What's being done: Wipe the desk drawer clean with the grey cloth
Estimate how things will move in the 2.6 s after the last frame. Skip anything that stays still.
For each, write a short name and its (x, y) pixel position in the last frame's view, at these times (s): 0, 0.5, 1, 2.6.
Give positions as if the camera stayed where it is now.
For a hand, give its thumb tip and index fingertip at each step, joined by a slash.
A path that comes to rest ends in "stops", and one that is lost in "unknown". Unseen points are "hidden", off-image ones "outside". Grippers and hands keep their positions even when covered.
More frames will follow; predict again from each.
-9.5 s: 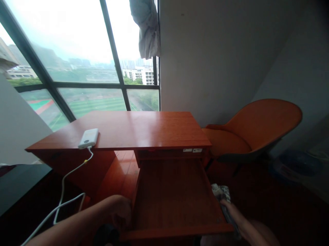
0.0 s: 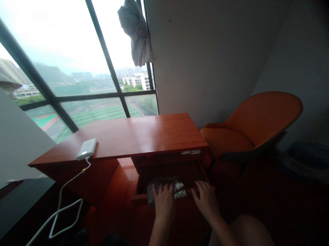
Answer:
grey patterned cloth: (166, 189) (203, 191) (174, 191) (191, 192)
left hand: (171, 197)/(174, 184) (218, 200)/(215, 185) (177, 198)/(180, 183) (191, 203)/(192, 184)

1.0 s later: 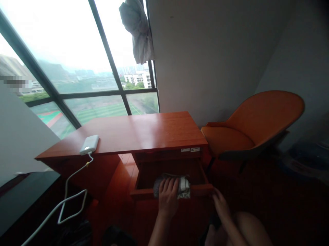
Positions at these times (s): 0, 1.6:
grey patterned cloth: (172, 187) (188, 188)
left hand: (174, 193)/(178, 179) (188, 198)/(189, 180)

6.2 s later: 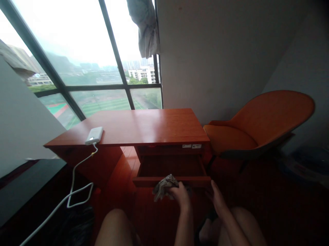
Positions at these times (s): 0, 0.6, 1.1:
grey patterned cloth: (165, 187) (155, 181) (196, 176)
left hand: (176, 183)/(166, 180) (167, 192)/(169, 178) (207, 195)/(215, 185)

